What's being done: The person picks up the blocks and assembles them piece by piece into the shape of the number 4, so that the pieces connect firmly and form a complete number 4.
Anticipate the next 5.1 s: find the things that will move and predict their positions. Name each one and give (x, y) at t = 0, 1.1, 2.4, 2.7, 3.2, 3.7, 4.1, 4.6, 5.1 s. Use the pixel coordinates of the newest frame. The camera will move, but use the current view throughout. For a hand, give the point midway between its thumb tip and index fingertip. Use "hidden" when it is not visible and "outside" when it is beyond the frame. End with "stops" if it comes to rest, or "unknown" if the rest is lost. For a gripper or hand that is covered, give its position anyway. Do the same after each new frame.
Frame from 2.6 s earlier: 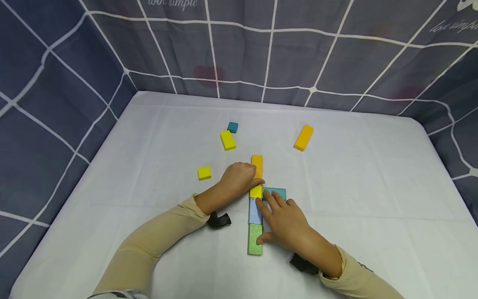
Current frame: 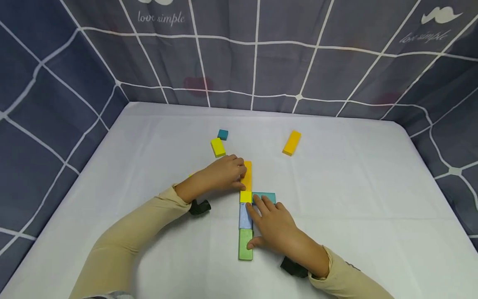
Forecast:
yellow rectangular block: (218, 147) (219, 148) (222, 186) (227, 192) (227, 193) stops
left hand: (241, 184) (220, 145) (218, 189) (222, 195) (223, 196) (223, 199) (223, 200) (223, 199) (206, 185)

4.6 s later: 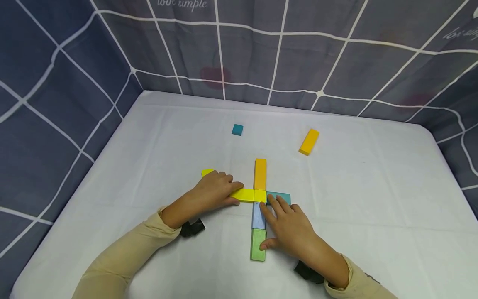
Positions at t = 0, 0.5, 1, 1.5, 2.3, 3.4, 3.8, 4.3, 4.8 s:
small yellow square block: (208, 174) (210, 176) (211, 177) (218, 184) (222, 191) (222, 192) (222, 191) (222, 192) hidden
left hand: (238, 197) (221, 182) (211, 181) (216, 190) (221, 196) stops

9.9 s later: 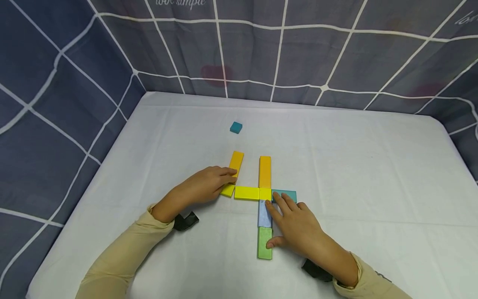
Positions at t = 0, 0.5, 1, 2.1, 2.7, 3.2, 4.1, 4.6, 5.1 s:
small teal square block: (236, 127) (236, 127) (236, 127) (236, 127) (236, 128) (239, 135) (241, 146) stops
left hand: (230, 183) (230, 184) (230, 177) (235, 130) (233, 133) (233, 141) (238, 156) stops

